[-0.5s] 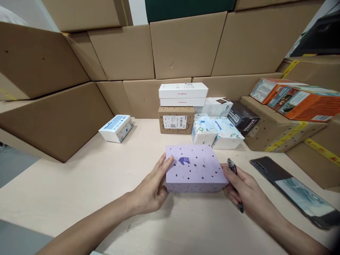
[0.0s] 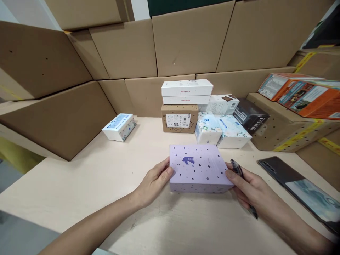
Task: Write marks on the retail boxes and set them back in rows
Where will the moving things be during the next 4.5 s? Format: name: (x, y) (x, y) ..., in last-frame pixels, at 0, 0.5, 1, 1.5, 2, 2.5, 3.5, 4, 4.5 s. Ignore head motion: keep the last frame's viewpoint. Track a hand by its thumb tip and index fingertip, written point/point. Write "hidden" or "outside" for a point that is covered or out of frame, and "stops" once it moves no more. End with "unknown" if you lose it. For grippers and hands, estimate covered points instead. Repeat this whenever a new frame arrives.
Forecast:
purple patterned tea box: (198, 168) (199, 163) (194, 162) (195, 162) (190, 155) (195, 160) stops
black and clear pen: (244, 188) (248, 185) (242, 184) (235, 176) (231, 175) (232, 177) hidden hidden hidden
left hand: (172, 168)/(179, 156) (177, 176)/(175, 148) (172, 174)/(168, 155) (175, 175)/(166, 151) (182, 177)/(176, 141) (180, 178)/(175, 142) (177, 176)/(170, 139) (175, 177)/(168, 139) (167, 152)/(174, 143)
right hand: (224, 169)/(217, 167) (227, 174)/(222, 161) (233, 173)/(221, 160) (233, 178)/(220, 171) stops

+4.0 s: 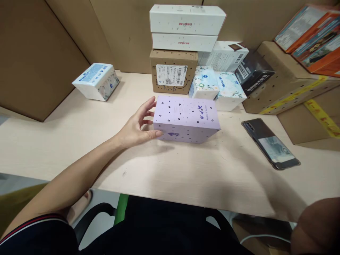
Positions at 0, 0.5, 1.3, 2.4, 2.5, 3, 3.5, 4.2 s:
purple patterned tea box: (185, 119) (184, 119) (176, 123) (179, 122) (181, 123) (184, 125) (178, 125) (181, 125)
black and clear pen: hidden hidden (226, 140) (230, 138) (235, 136) (292, 85) (233, 98) (246, 89)
left hand: (162, 134)/(156, 96) (154, 108)/(163, 102) (150, 129)/(151, 113) (160, 147)/(145, 97) (160, 149)/(148, 100) (156, 149)/(162, 119) (163, 149)/(163, 122) (162, 148)/(163, 122)

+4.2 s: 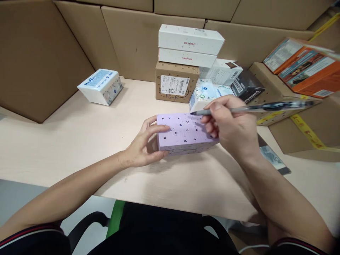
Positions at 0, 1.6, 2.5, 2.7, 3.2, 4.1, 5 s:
purple patterned tea box: (185, 132) (184, 127) (180, 128) (172, 126) (166, 128) (164, 126) (184, 126)
black and clear pen: (251, 108) (222, 144) stops
smartphone in clear case: (271, 156) hidden (223, 150) (214, 154) (205, 149) (201, 153) hidden
left hand: (165, 155)/(168, 129) (164, 144)/(164, 118) (164, 143)/(163, 117) (164, 143)/(163, 118) (164, 143)/(163, 118) (164, 143)/(164, 118) (163, 145)/(165, 118)

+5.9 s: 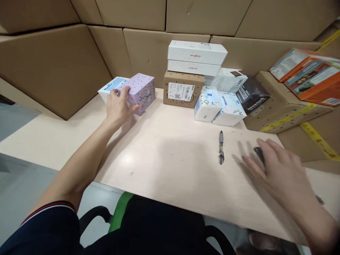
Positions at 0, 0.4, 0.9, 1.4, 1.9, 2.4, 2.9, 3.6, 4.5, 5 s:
black and clear pen: (221, 147) (221, 147) (221, 147) (221, 147) (221, 147) (221, 147) (217, 145) (257, 137) (240, 142) (258, 137)
white power bank box: (197, 52) (197, 52) (195, 50) (188, 126) (181, 133) (181, 135) (181, 134) (185, 134) (185, 139) (186, 144)
left hand: (140, 107)/(129, 87) (170, 50)/(159, 50) (170, 43)/(162, 42) (166, 133)/(164, 117) (159, 133)/(159, 120) (155, 127)/(161, 123) (160, 131)/(156, 115) (158, 138)/(163, 132) (164, 141)/(161, 120) (164, 146)/(165, 123)
right hand: (244, 157)/(256, 141) (217, 150)/(216, 143) (226, 153)/(222, 145) (214, 147)/(217, 134) (205, 144)/(206, 131) (211, 150)/(206, 139) (226, 145)/(216, 137) (236, 134)/(240, 133) (226, 136)/(223, 134) (230, 130)/(234, 133)

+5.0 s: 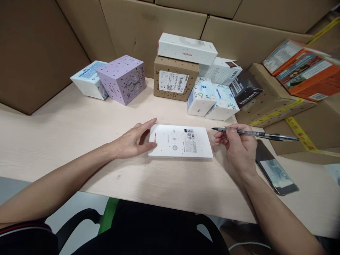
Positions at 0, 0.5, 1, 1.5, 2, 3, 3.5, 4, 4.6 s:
black and clear pen: (255, 134) (239, 136) (228, 137) (224, 137) (242, 133) (221, 136) stops
smartphone in clear case: (274, 169) (274, 169) (274, 169) (274, 169) (274, 169) (274, 169) (270, 167) (283, 157) (179, 147)
white power bank box: (180, 142) (185, 150) (185, 151) (185, 151) (187, 152) (184, 144) (177, 134) (177, 134) (159, 134)
left hand: (155, 144)/(156, 119) (160, 152)/(163, 125) (161, 154)/(164, 126) (161, 154)/(164, 126) (161, 154)/(165, 127) (158, 160)/(166, 125) (154, 149)/(159, 115) stops
right hand: (226, 126)/(229, 129) (210, 129)/(208, 130) (201, 135)/(199, 138) (199, 136)/(198, 139) (215, 127)/(212, 131) (238, 138)/(251, 136) (259, 167)/(276, 154) (288, 155)/(274, 143) (192, 135)/(168, 143)

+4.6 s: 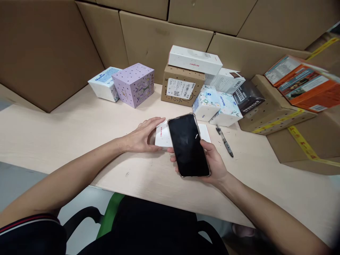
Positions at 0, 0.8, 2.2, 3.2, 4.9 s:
smartphone in clear case: (189, 146) (192, 149) (267, 154) (263, 155) (263, 155)
white power bank box: (166, 135) (165, 135) (175, 137) (103, 115) (98, 92)
left hand: (161, 150)/(167, 119) (161, 150)/(166, 118) (154, 156)/(160, 126) (109, 131)/(79, 115) (170, 48)/(161, 59)
right hand: (198, 138)/(175, 144) (200, 139)/(174, 145) (263, 158)/(276, 147) (253, 162)/(269, 154) (254, 161)/(271, 152)

